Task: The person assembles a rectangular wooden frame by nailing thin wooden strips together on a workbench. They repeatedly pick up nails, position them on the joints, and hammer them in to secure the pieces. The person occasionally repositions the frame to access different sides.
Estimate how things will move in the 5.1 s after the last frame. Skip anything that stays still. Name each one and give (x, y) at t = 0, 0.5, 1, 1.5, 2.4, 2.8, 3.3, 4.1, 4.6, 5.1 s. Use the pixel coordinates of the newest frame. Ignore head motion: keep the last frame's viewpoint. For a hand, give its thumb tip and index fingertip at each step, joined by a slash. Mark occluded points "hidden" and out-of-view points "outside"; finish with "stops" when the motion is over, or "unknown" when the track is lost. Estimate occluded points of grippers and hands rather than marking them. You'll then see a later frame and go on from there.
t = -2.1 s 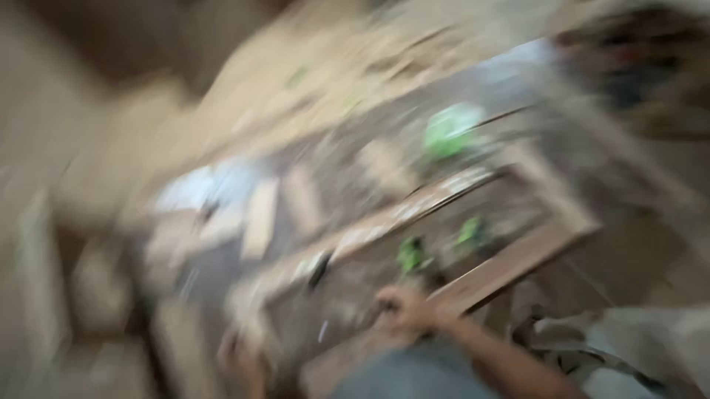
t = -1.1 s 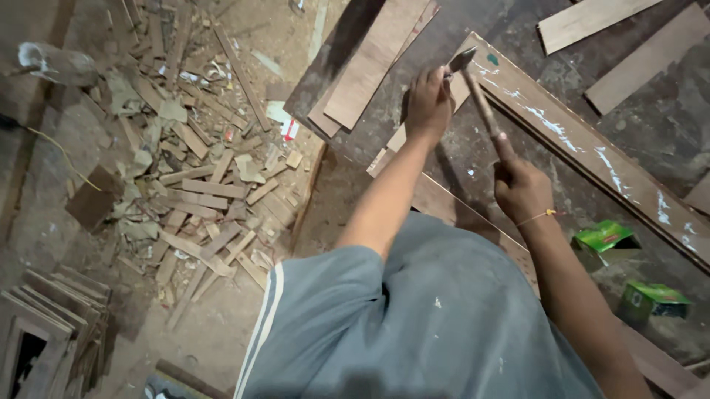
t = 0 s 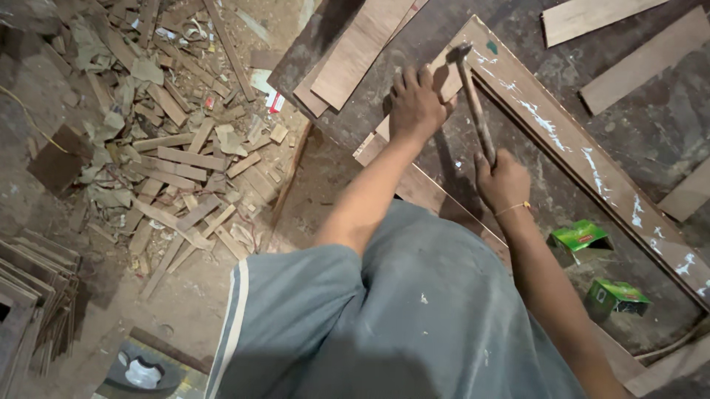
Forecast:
wooden-handled hammer: (474, 102) (492, 72) (626, 132) (539, 91) (502, 94) (486, 101) (433, 144) (570, 222) (542, 242) (486, 127)
left hand: (455, 98)/(424, 66) (458, 95)/(426, 66) (457, 96)/(428, 57) (456, 102)/(424, 61) (425, 148)/(421, 146) (377, 113)/(374, 104) (392, 119)/(390, 116) (383, 128)/(381, 109) (377, 122)/(365, 102) (452, 199)/(461, 184)
right hand: (478, 154)/(493, 163) (490, 149)/(498, 153) (543, 154)/(540, 144) (492, 174)/(496, 154) (499, 152)/(504, 155) (485, 148)/(497, 155) (454, 189)/(468, 194) (491, 215)/(487, 208) (473, 201)/(470, 196) (469, 206)/(463, 164)

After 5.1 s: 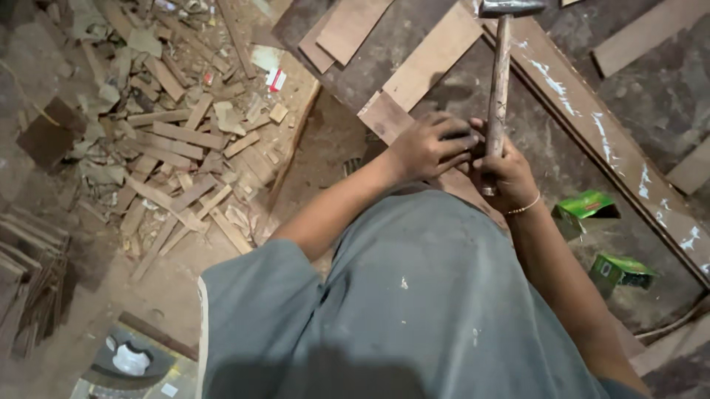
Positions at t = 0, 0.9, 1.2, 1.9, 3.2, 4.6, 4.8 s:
wooden-handled hammer: (500, 83) (448, 138) (498, 130) (498, 87) (498, 144) (509, 145) (507, 135)
left hand: (462, 158)/(473, 142) (360, 73)/(360, 72) (405, 71)/(403, 61) (464, 46)/(466, 9) (499, 67)/(504, 40) (657, 285)/(671, 287) (708, 287)/(704, 288)
right hand: (479, 165)/(473, 124) (472, 174)/(486, 175) (500, 178)/(509, 188) (501, 145)/(516, 161) (493, 191)/(502, 204) (500, 205)/(503, 193) (496, 204)/(501, 192)

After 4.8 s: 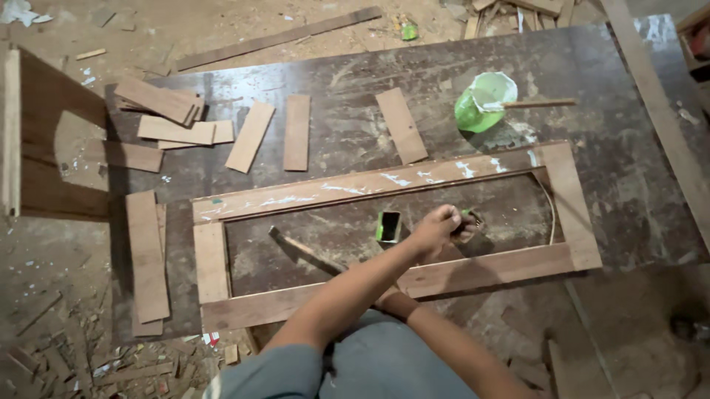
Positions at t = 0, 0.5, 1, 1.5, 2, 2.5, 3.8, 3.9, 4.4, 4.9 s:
wooden-handled hammer: (308, 253) (322, 267) (290, 282) (222, 320) (236, 324) (213, 286) (222, 323) (223, 323) (217, 322) (252, 320)
left hand: (462, 214)/(462, 217) (298, 282)/(299, 288) (184, 341)/(187, 337) (170, 349)/(166, 346) (161, 348)/(150, 340) (170, 345)/(165, 336) (166, 339)/(165, 333) (172, 339)/(169, 334) (145, 357)/(138, 348) (125, 378)/(123, 376)
right hand: (352, 290)/(350, 278) (355, 292)/(365, 287) (313, 314)/(328, 309) (257, 332)/(269, 321) (260, 324)/(258, 323) (238, 322)/(253, 321) (258, 332)/(272, 319) (260, 330)/(274, 317) (255, 326)/(264, 317) (235, 341)/(245, 330)

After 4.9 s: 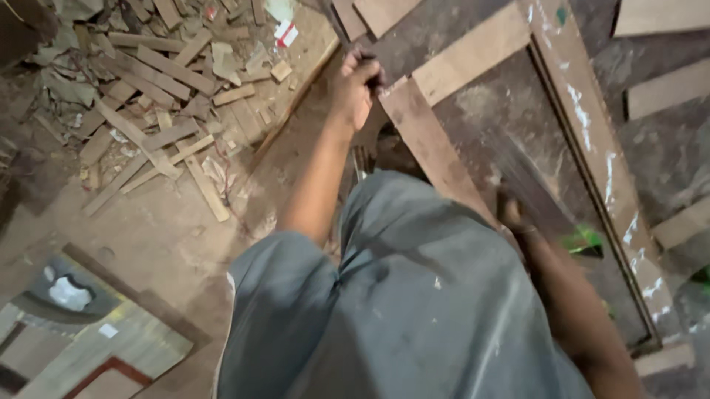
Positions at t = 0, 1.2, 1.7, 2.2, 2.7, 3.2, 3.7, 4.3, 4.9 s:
wooden-handled hammer: (527, 194) (504, 109) (623, 231) (504, 145) (496, 135) (637, 253) (693, 273) (490, 130) (508, 123)
left hand: (373, 64)/(372, 60) (466, 67)/(464, 65) (437, 51)/(442, 39) (445, 64)/(444, 58) (466, 84)/(463, 78) (458, 81)/(465, 68) (466, 82)/(472, 62) (466, 89)/(466, 78) (452, 89)/(465, 62)
right hand: (491, 184)/(499, 184) (504, 168)/(518, 181) (526, 180)/(530, 172) (502, 180)/(499, 178) (499, 186)/(509, 192) (543, 208)/(542, 204) (638, 242)/(616, 215) (493, 183)/(502, 190) (509, 176)/(513, 182)

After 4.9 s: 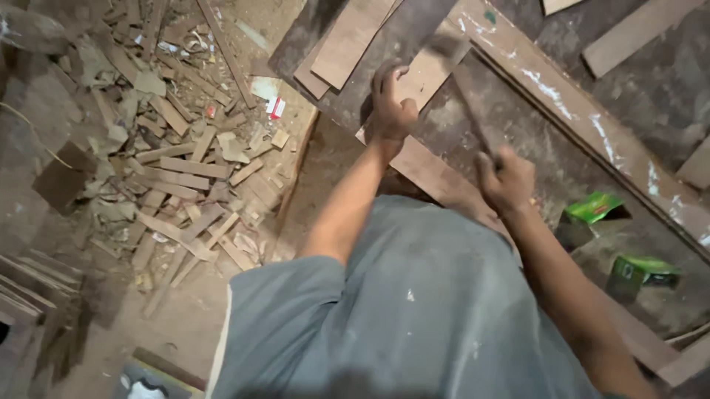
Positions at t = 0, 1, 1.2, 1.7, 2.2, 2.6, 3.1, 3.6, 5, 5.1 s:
wooden-handled hammer: (468, 105) (534, 257) (561, 301) (537, 317) (564, 306) (572, 304) (560, 301) (568, 302) (547, 279) (542, 294)
left hand: (404, 92)/(405, 65) (614, 219)/(627, 213) (616, 229)/(626, 229) (590, 201)/(592, 205) (605, 186)/(608, 181) (623, 191)/(618, 193) (509, 311)/(499, 309) (515, 270)/(514, 273) (565, 223)/(569, 220) (566, 219)/(565, 219)
right hand: (487, 156)/(495, 159) (512, 293)/(513, 299) (522, 319)/(508, 326) (503, 325)/(490, 332) (526, 310)/(519, 313) (530, 307)/(521, 311) (524, 303)/(514, 310) (526, 311)/(515, 316) (513, 312)/(509, 313) (523, 329)/(510, 327)

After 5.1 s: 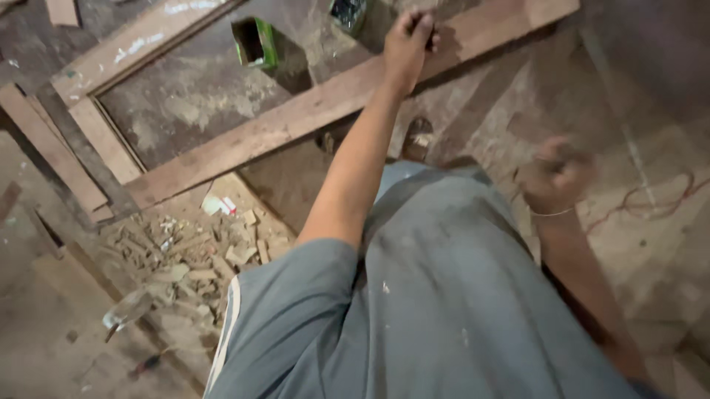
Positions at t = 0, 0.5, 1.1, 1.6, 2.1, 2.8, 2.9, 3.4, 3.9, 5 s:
wooden-handled hammer: (519, 91) (607, 182) (469, 109) (443, 102) (445, 105) (596, 108) (582, 156) (459, 97) (402, 105) (463, 90)
left hand: (427, 20)/(432, 18) (439, 24)/(440, 7) (394, 73)/(396, 66) (390, 75)/(392, 66) (363, 53)/(366, 32) (346, 42)/(356, 29) (343, 42)/(351, 29) (339, 82)/(341, 79) (347, 94)/(344, 86) (314, 87)/(313, 70)
right hand: (550, 146)/(552, 152) (511, 159)/(521, 161) (486, 158)/(499, 158) (470, 148)/(492, 150) (475, 145)/(493, 143) (509, 131)/(514, 141) (496, 144)/(506, 146) (471, 147)/(488, 148) (434, 145)/(459, 142) (486, 141)/(503, 146)

